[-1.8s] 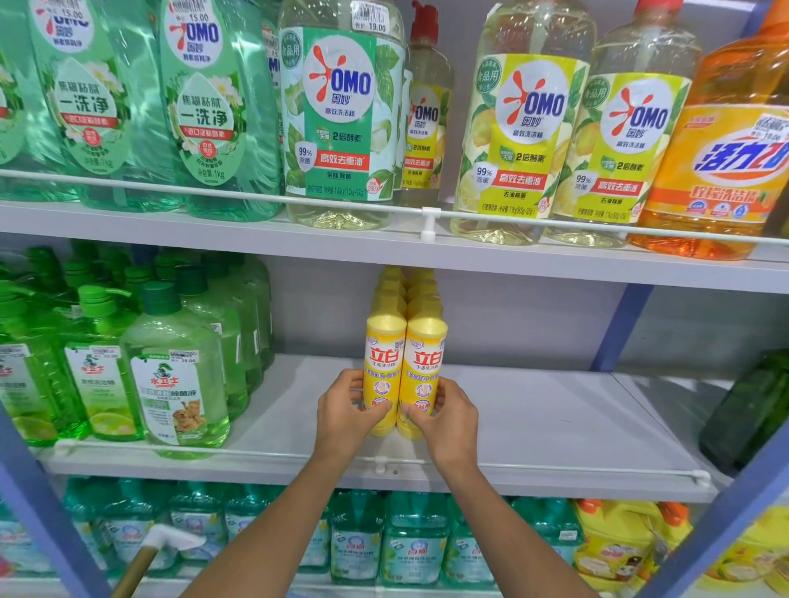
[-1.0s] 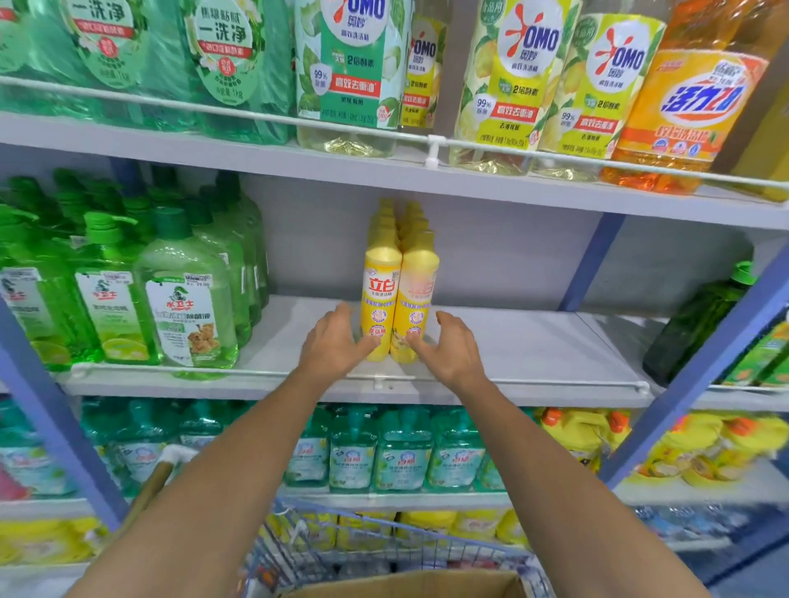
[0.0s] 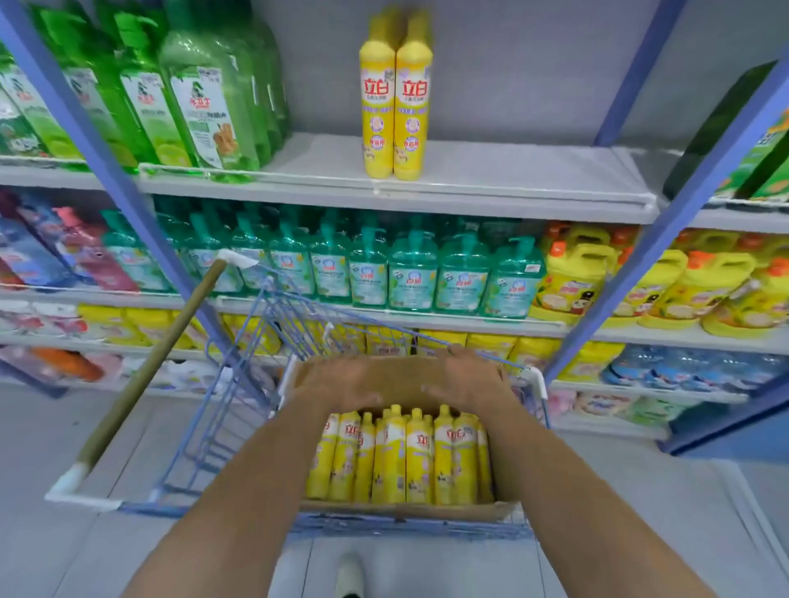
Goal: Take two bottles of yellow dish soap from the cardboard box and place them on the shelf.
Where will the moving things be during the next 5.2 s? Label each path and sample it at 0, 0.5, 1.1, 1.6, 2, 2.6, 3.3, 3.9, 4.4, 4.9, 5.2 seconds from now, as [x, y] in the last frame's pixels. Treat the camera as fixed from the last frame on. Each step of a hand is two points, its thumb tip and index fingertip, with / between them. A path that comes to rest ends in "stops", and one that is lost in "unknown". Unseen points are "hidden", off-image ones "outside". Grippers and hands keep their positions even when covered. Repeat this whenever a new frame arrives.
yellow dish soap bottle: [394, 456] [394, 456] [393, 457] [391, 458] [370, 410] [346, 217] [364, 80] [366, 93] [371, 110] stops
yellow dish soap bottle: [418, 459] [418, 459] [417, 461] [415, 457] [401, 411] [384, 227] [403, 85] [401, 103] [406, 111] [409, 118] [410, 117]
left hand: [386, 396]/[366, 364] [377, 427]/[364, 407] [403, 426]/[394, 417] [400, 432]/[387, 421] [390, 396]/[376, 376] [364, 197]/[357, 162] [382, 47]/[365, 12] [389, 69]/[370, 37] [377, 107]/[366, 63] [382, 121]/[367, 93] [385, 130]/[366, 104]
right hand: [422, 384]/[441, 353] [405, 422]/[424, 405] [406, 432]/[421, 423] [402, 427]/[418, 420] [395, 398]/[407, 386] [383, 207]/[394, 186] [394, 62]/[409, 31] [392, 77]/[408, 50] [401, 94]/[419, 72] [396, 113]/[423, 94] [393, 125]/[422, 109]

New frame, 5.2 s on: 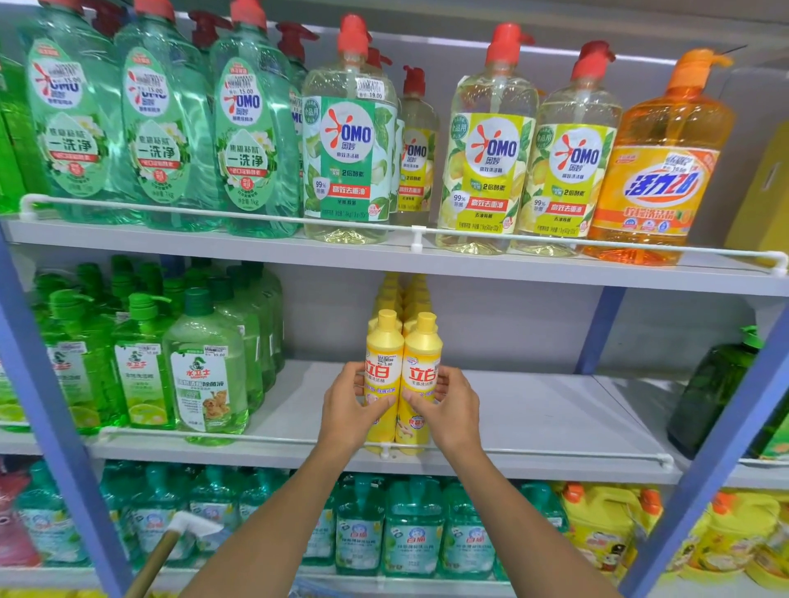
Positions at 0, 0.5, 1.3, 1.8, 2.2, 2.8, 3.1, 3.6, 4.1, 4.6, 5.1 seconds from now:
left hand: [395, 398]/[375, 370] [393, 406]/[372, 377] [395, 403]/[369, 377] [395, 404]/[368, 379] [375, 443]/[347, 410] outside outside outside outside outside outside
right hand: [403, 391]/[430, 371] [402, 405]/[426, 383] [404, 407]/[424, 384] [405, 409]/[422, 387] [416, 437]/[444, 401] outside outside outside outside outside outside

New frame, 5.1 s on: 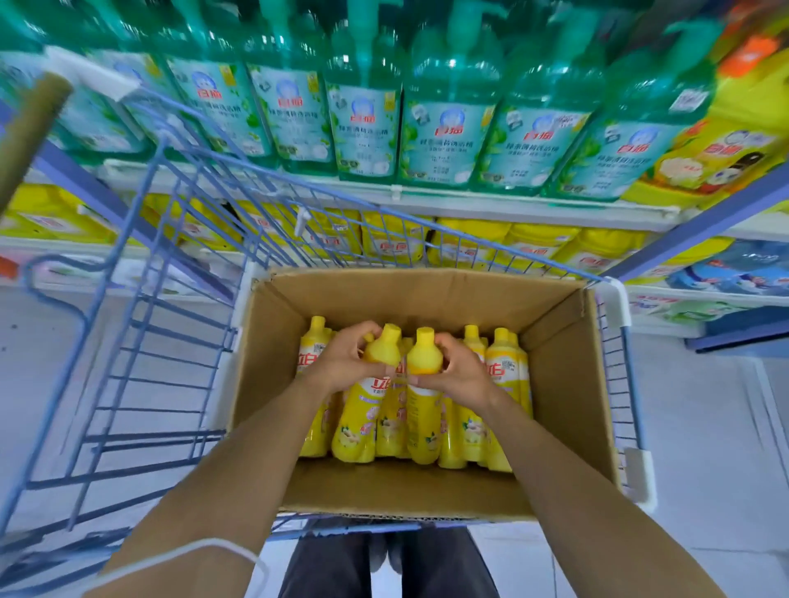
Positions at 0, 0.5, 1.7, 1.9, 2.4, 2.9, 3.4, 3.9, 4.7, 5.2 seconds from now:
yellow dish soap bottle: [367, 396] [498, 139] hidden hidden outside outside outside outside outside outside
yellow dish soap bottle: [424, 397] [566, 179] outside outside outside outside outside outside outside outside
left hand: [397, 370]/[384, 340] [541, 69]/outside unknown
right hand: [407, 378]/[422, 344] [562, 140]/[600, 55] unknown

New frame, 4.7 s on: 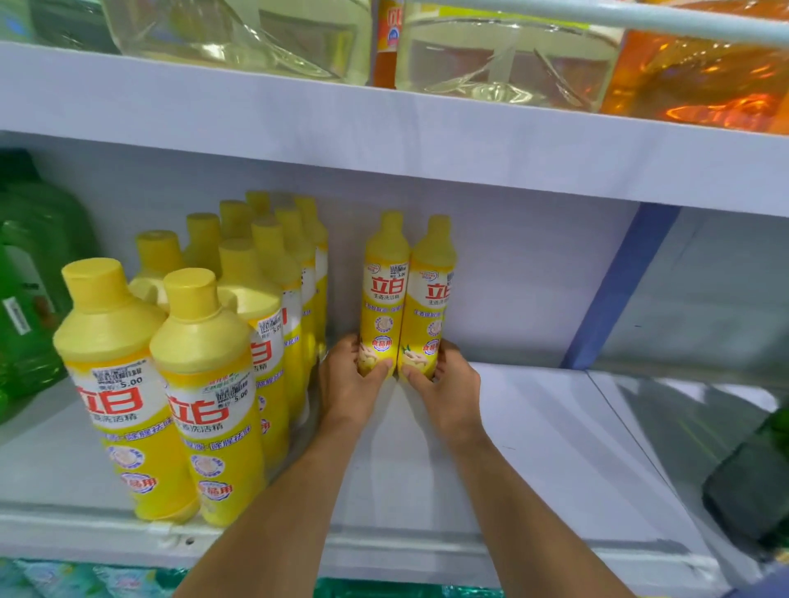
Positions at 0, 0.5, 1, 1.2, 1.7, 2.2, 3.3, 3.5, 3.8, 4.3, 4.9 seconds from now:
yellow dish soap bottle: [383, 296] [383, 295] [383, 292] [382, 292] [382, 292] [389, 272] stops
yellow dish soap bottle: [427, 300] [427, 299] [425, 296] [426, 296] [424, 296] [429, 275] stops
left hand: [393, 362]/[369, 339] [391, 358]/[372, 337] [392, 358]/[373, 337] [393, 357]/[371, 337] [393, 358]/[371, 338] [400, 399]/[375, 368] outside outside outside outside outside
right hand: [398, 369]/[421, 346] [398, 363]/[422, 342] [396, 359]/[424, 341] [400, 359]/[425, 343] [397, 358]/[425, 344] [418, 395]/[445, 367] outside outside outside outside outside

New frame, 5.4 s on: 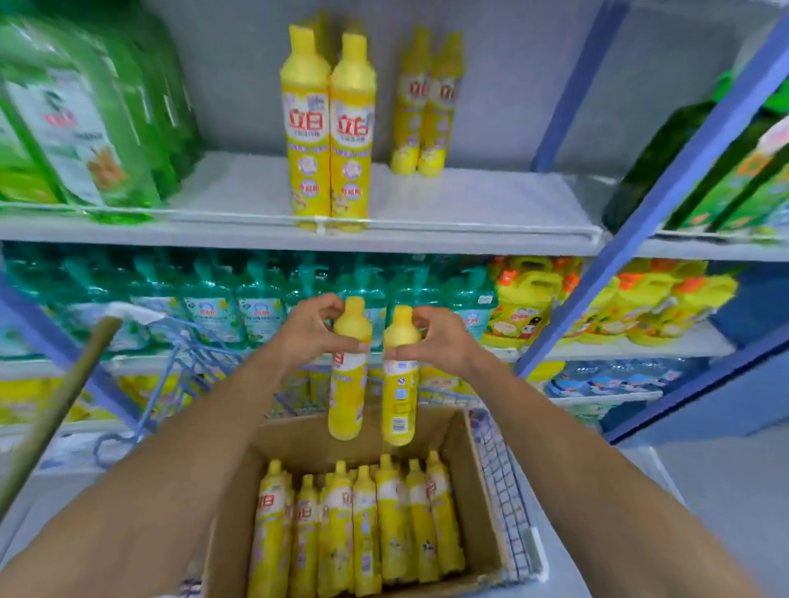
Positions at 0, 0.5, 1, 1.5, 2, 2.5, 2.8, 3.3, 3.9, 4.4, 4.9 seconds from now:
yellow dish soap bottle: [349, 369] [405, 186] [447, 117] [437, 138] [435, 142] [431, 146] [431, 144] [431, 142] [429, 140] [428, 138] [423, 125]
yellow dish soap bottle: [399, 376] [471, 207] [493, 124] [478, 141] [472, 146] [469, 149] [470, 146] [471, 142] [468, 141] [465, 141] [458, 128]
left hand: [362, 353]/[347, 326] [434, 152]/[402, 114] [469, 86]/[434, 46] [446, 162]/[430, 117] [451, 188]/[425, 156] [438, 206]/[422, 169] [439, 201]/[421, 167] [438, 194]/[418, 166] [439, 197]/[415, 164] [433, 196]/[413, 163] [429, 179]/[411, 152]
right hand: [387, 356]/[402, 334] [458, 169]/[465, 145] [471, 103]/[481, 72] [463, 161]/[469, 133] [450, 188]/[464, 167] [446, 199]/[460, 182] [446, 194]/[463, 175] [453, 194]/[468, 166] [453, 183]/[463, 166] [450, 183]/[461, 163] [438, 174]/[453, 161]

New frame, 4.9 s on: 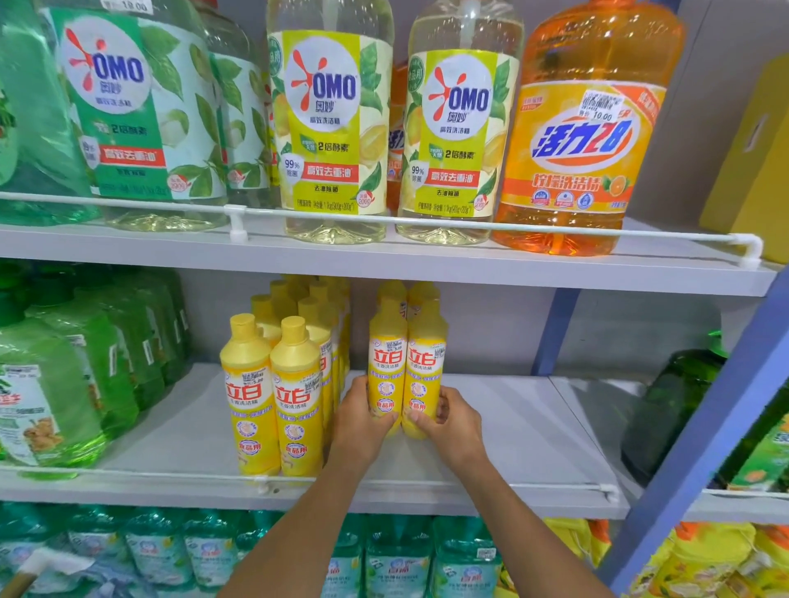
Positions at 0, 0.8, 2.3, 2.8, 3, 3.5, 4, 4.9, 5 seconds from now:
yellow dish soap bottle: [387, 364] [392, 337] [391, 336] [388, 342] [388, 342] [388, 342] hidden hidden hidden
yellow dish soap bottle: [424, 367] [423, 340] [423, 339] [422, 345] [422, 345] [422, 345] hidden hidden hidden
left hand: [400, 411]/[381, 381] [405, 388]/[378, 367] [404, 385]/[373, 364] [402, 470]/[376, 430] [380, 533]/[357, 476] outside outside outside outside
right hand: [407, 408]/[427, 390] [412, 385]/[428, 372] [414, 387]/[430, 372] [424, 453]/[441, 416] [413, 512]/[436, 460] outside outside outside outside

